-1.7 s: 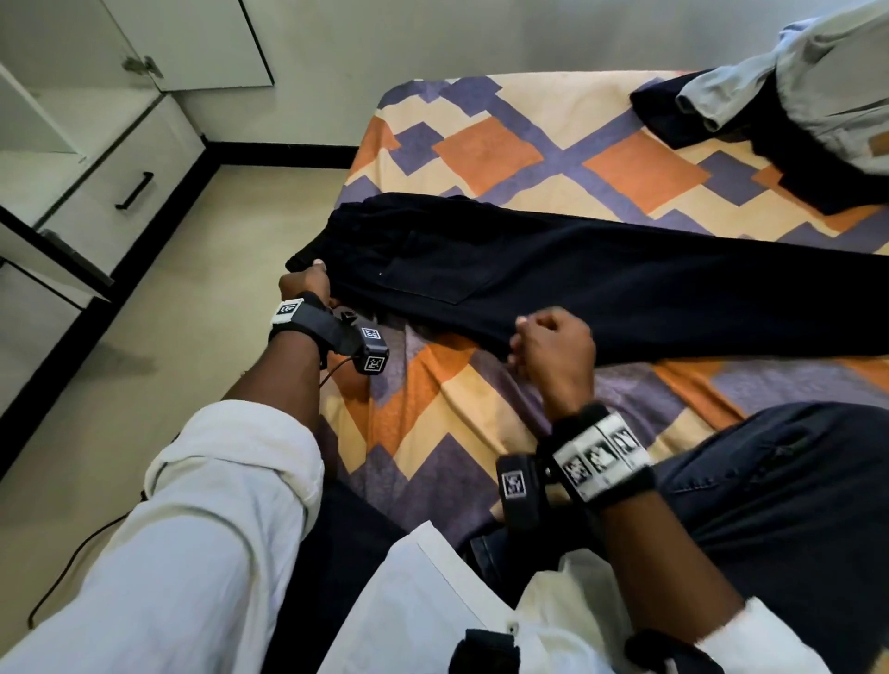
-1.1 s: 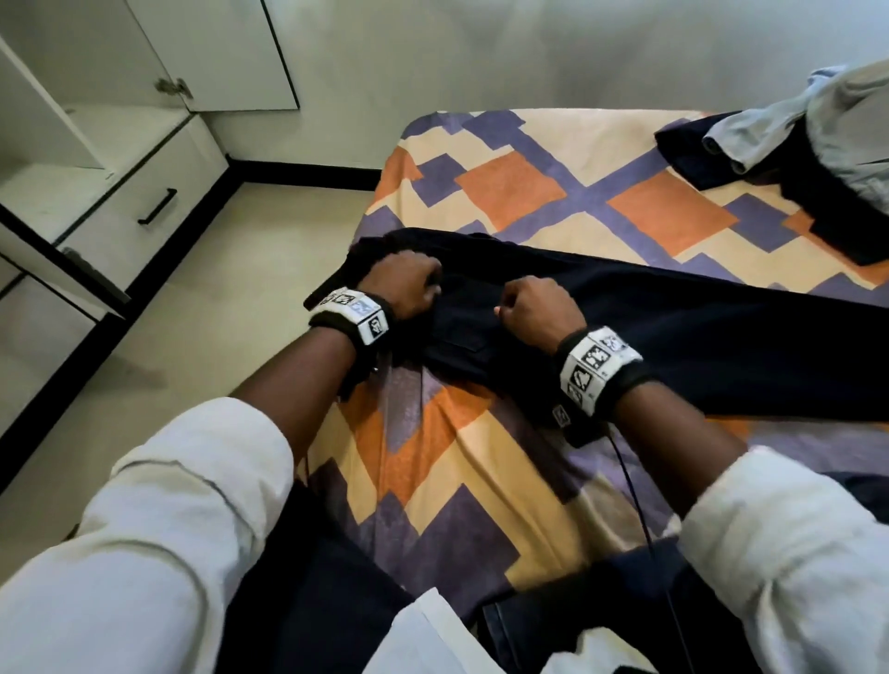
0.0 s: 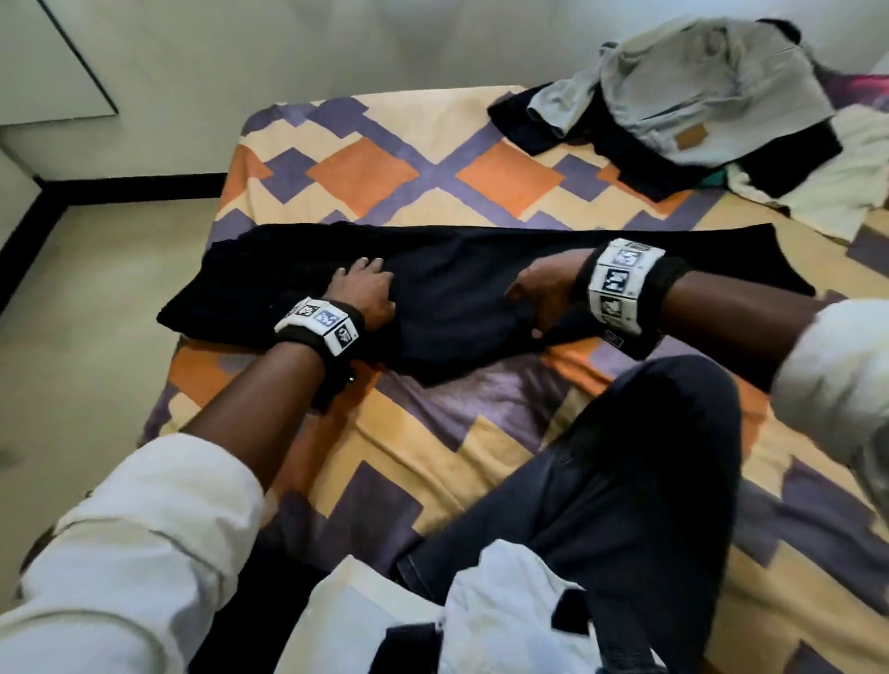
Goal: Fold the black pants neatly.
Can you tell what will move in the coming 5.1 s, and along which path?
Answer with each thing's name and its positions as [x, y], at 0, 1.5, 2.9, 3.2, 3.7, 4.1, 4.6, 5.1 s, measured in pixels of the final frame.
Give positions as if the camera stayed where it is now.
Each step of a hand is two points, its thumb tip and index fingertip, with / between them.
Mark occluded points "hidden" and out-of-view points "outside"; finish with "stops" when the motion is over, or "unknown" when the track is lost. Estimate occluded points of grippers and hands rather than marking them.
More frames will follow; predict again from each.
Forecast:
black pants: [465, 295] [457, 286] [380, 292] [379, 287] [364, 290] stops
left hand: [394, 302]/[388, 275] [649, 307]/[642, 272] [236, 262]/[234, 256] [211, 283]/[204, 285] [328, 309]/[303, 281] [326, 303]/[298, 277] [410, 317]/[382, 255] [410, 311]/[372, 254]
right hand: [536, 330]/[523, 305] [734, 277]/[765, 280] [333, 276]/[348, 251] [350, 315]/[369, 279] [363, 315]/[375, 284] [476, 312]/[502, 288] [412, 326]/[404, 252] [474, 297]/[516, 251]

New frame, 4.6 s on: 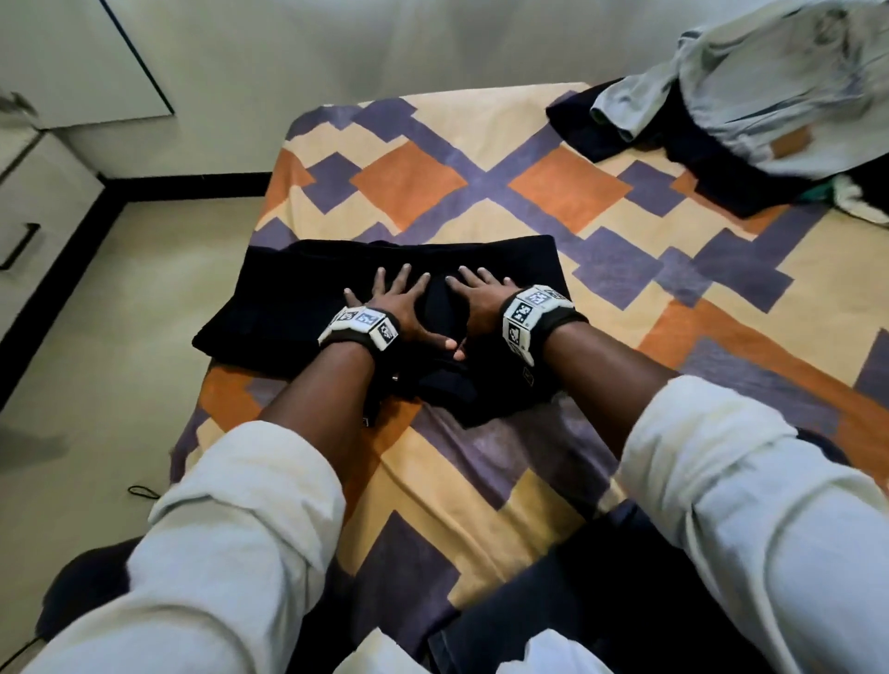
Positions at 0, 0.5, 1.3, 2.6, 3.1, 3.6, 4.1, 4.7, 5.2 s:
black pants: [403, 313] [403, 313] [411, 314] [430, 319] [406, 312] [421, 310] [421, 310] [421, 319] [434, 323]
left hand: [454, 350]/[426, 275] [454, 342]/[415, 275] [459, 346]/[417, 305] [351, 315]/[367, 290] [319, 322]/[339, 292] [394, 353]/[376, 278] [389, 359]/[367, 281] [420, 231]/[395, 217] [458, 260]/[422, 271]
right hand: [455, 359]/[451, 274] [527, 329]/[576, 275] [557, 331]/[559, 325] [331, 359]/[346, 349] [381, 358]/[396, 351] [427, 328]/[455, 254] [432, 333]/[475, 261] [456, 342]/[480, 356] [458, 354]/[488, 361]

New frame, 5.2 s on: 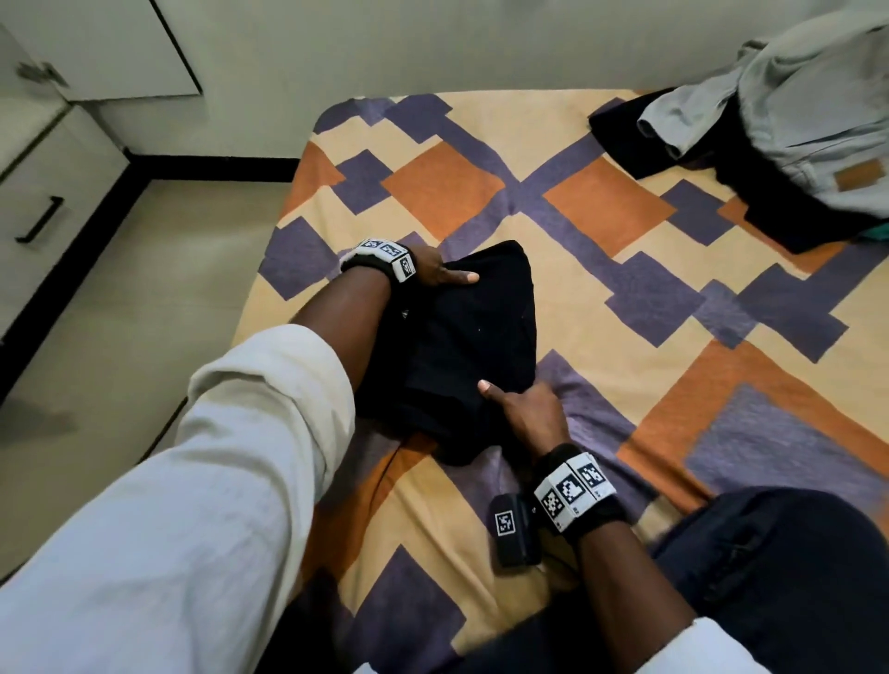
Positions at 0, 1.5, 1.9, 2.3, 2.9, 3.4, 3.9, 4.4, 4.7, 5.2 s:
black pants: [456, 345] [368, 444] [349, 479] [349, 479] [356, 411] [367, 399] [362, 390] [363, 396] [363, 396] [370, 408]
left hand: [486, 279]/[446, 283] [321, 397]/[300, 371] [311, 397]/[272, 349] [462, 458]/[452, 429] [490, 431]/[479, 371] [493, 492]/[488, 429] [480, 479]/[469, 388] [456, 420]/[464, 381] [404, 450]/[362, 372] [279, 413]/[269, 392]
right hand: [479, 378]/[508, 385] [426, 414]/[462, 376] [487, 497]/[479, 504] [474, 320]/[495, 345] [464, 321]/[487, 351] [497, 295]/[498, 312] [473, 300]/[484, 307] [512, 272]/[508, 272] [384, 403]/[401, 371] [444, 420]/[484, 381]

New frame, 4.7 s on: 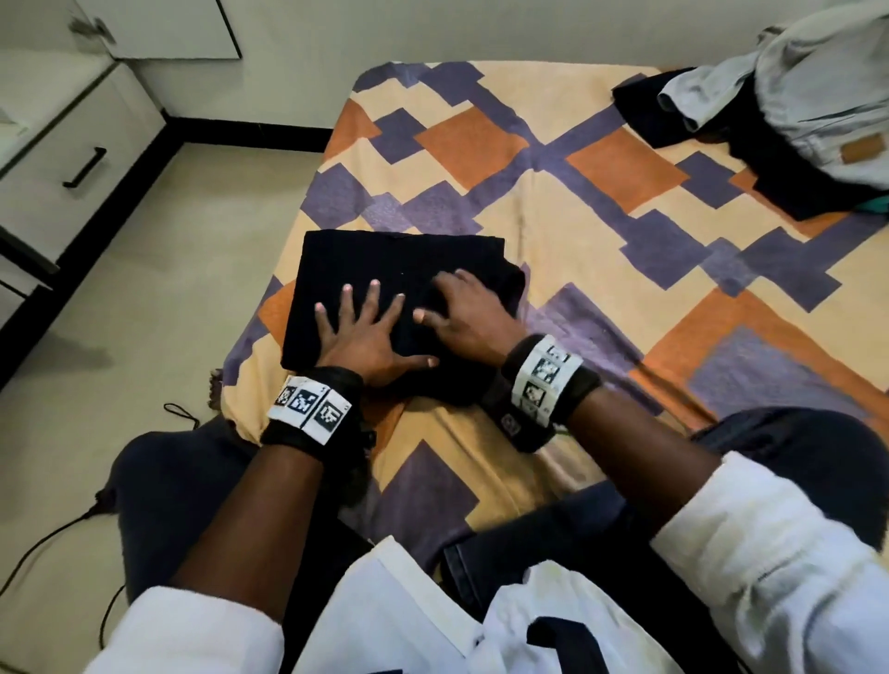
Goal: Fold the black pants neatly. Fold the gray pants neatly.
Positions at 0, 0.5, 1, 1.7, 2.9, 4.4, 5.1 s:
black pants: [403, 308] [409, 312] [411, 309] [422, 190] [426, 76] [415, 85] [415, 85]
light gray pants: [827, 94] [827, 94] [827, 94] [827, 94] [827, 94] outside [543, 198]
left hand: [435, 355]/[399, 291] [328, 313]/[318, 297] [369, 309]/[362, 316] [373, 182]/[372, 185] [401, 98]/[376, 71] [694, 230]/[712, 145] [337, 254]/[334, 262]
right hand: [420, 312]/[433, 291] [472, 333]/[507, 306] [432, 342]/[454, 335] [459, 199]/[465, 181] [481, 124]/[499, 107] [717, 190]/[744, 184] [522, 300]/[529, 266]

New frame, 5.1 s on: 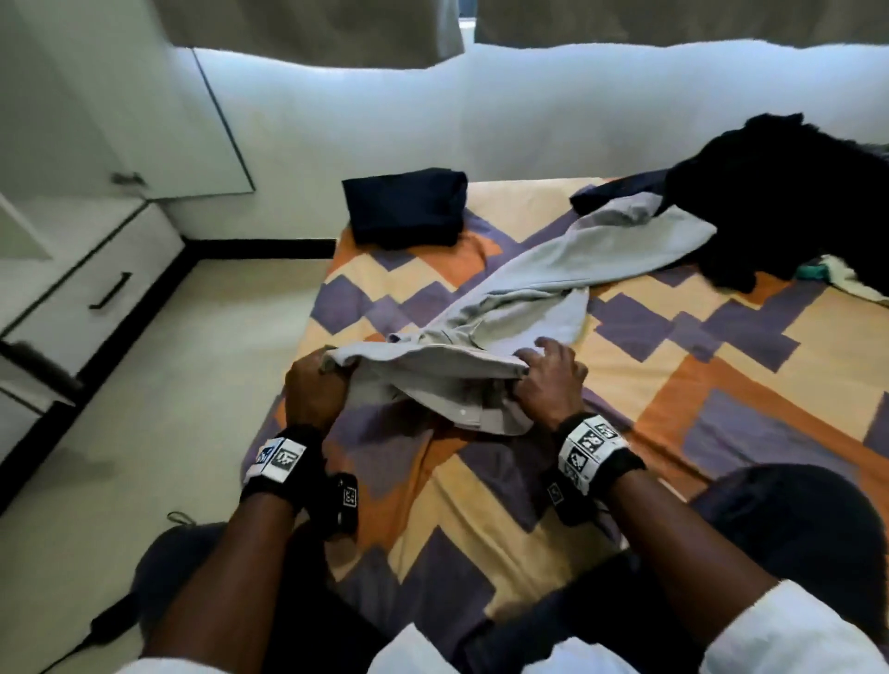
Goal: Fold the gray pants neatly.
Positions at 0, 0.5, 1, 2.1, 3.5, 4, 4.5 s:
light gray pants: [521, 306] [482, 325] [497, 331] [486, 314] [551, 52] [548, 99] [538, 205]
left hand: [350, 357]/[347, 363] [386, 366]/[378, 369] [347, 373]/[339, 378] [311, 377]/[293, 372] outside outside outside
right hand: [516, 384]/[519, 352] [475, 311]/[474, 304] [524, 398]/[522, 392] [523, 361]/[521, 356] outside outside outside

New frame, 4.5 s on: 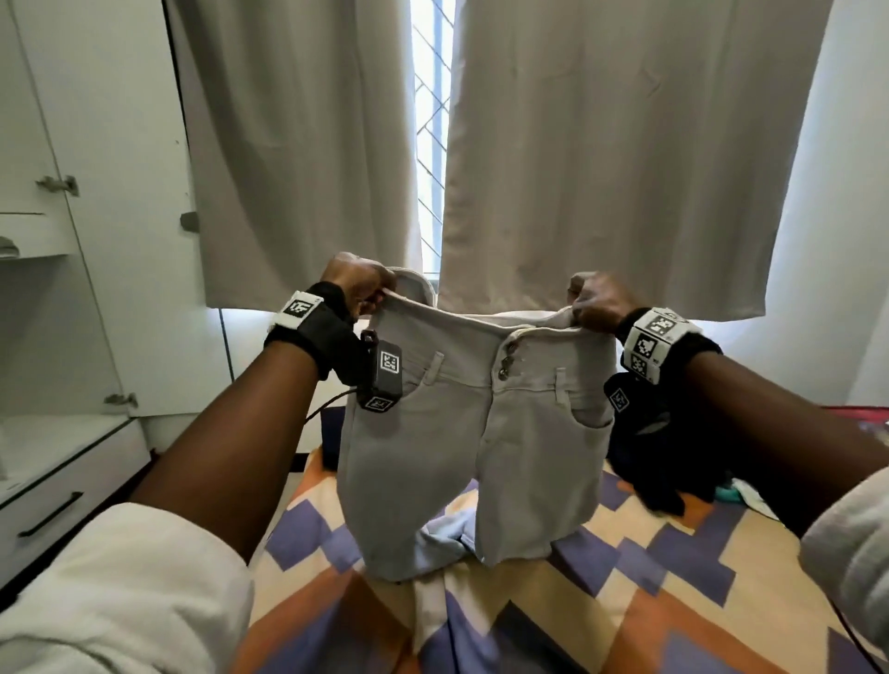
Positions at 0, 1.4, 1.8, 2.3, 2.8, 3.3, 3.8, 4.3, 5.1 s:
light gray pants: [475, 445] [477, 423] [492, 404] [688, 384] [743, 368] [479, 644] [419, 657] [482, 629] [482, 629]
left hand: [394, 289]/[387, 283] [364, 280]/[386, 284] [448, 259]/[420, 276] [790, 239]/[747, 265] [607, 299]/[622, 296] outside outside outside/[262, 673] [333, 622]/[321, 592]
right hand: [567, 324]/[572, 312] [594, 285]/[581, 283] [627, 280]/[628, 290] [818, 227]/[858, 193] [642, 177]/[640, 171] [387, 500]/[381, 512] [302, 525]/[296, 532] [355, 634]/[360, 622] [438, 612]/[440, 616]

